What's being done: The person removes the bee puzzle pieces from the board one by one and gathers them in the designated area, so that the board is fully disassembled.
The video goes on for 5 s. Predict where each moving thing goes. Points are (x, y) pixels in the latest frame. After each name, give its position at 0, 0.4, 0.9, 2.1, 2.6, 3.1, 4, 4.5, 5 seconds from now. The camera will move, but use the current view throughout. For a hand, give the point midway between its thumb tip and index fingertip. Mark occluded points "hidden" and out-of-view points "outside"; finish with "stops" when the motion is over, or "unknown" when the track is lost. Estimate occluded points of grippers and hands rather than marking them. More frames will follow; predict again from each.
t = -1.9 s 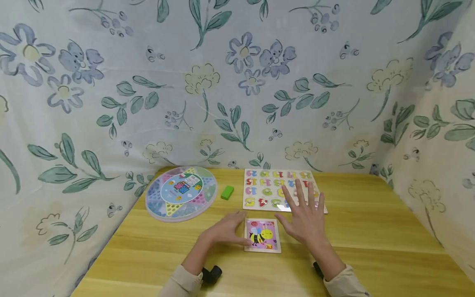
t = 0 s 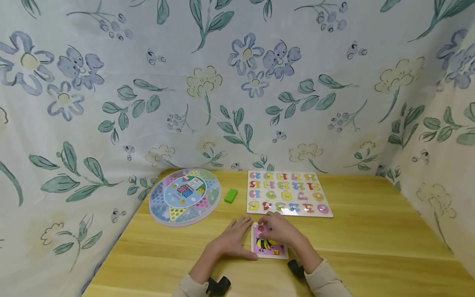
pink corner puzzle piece with red flower: (260, 229) (261, 230) (261, 229) (261, 228) (263, 229) (264, 227) (288, 228) (293, 232) (294, 232)
right hand: (262, 232) (263, 234) (263, 235) (262, 232) (264, 233) (267, 231) (294, 231) (299, 235) (300, 235)

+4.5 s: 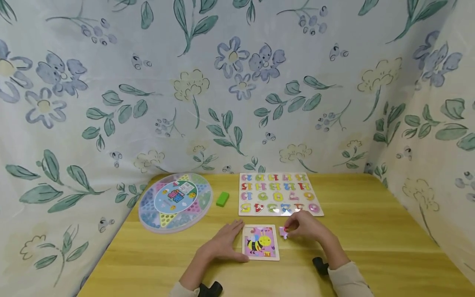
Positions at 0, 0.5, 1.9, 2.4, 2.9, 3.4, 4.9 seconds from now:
right hand: (291, 235) (292, 235) (262, 235) stops

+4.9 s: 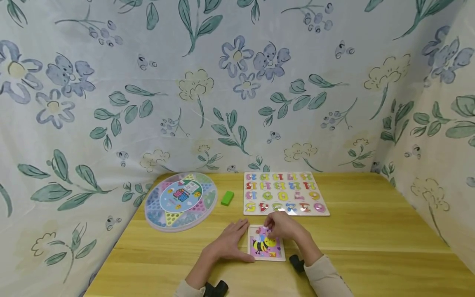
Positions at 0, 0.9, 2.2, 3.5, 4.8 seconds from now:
pink edge puzzle piece with wing tip: (265, 230) (265, 230) (294, 229) (304, 231) hidden
right hand: (270, 234) (269, 234) (301, 233) (311, 235) (280, 235)

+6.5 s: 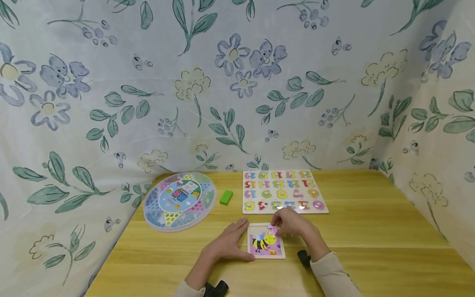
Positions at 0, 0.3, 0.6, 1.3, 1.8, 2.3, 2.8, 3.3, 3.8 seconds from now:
pink corner puzzle piece with bee antennae: (272, 229) (273, 229) (273, 229) (277, 229) (286, 229) (294, 229) (302, 228) (310, 228) (316, 230)
right hand: (278, 233) (278, 233) (279, 233) (283, 232) (291, 232) (301, 233) (309, 232) (317, 232) (322, 232)

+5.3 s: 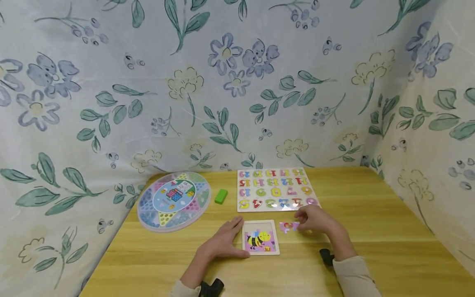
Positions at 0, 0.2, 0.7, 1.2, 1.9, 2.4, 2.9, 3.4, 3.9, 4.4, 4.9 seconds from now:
right hand: (301, 227) (293, 227) (275, 229) (263, 234) (253, 239) (253, 241) (254, 239) (253, 239) (254, 239) (255, 239) (263, 239)

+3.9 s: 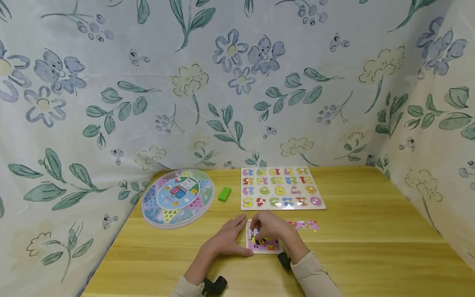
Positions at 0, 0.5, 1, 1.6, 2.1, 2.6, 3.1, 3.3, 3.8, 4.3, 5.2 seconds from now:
puzzle piece with striped bee tail: (255, 233) (257, 233) (263, 234) (275, 234) (285, 234) (289, 235) (291, 237) (291, 237) (290, 237) (290, 237) hidden
right hand: (257, 237) (258, 238) (267, 238) (279, 239) (289, 238) (295, 239) (297, 241) (298, 241) (298, 241) (298, 240) (279, 238)

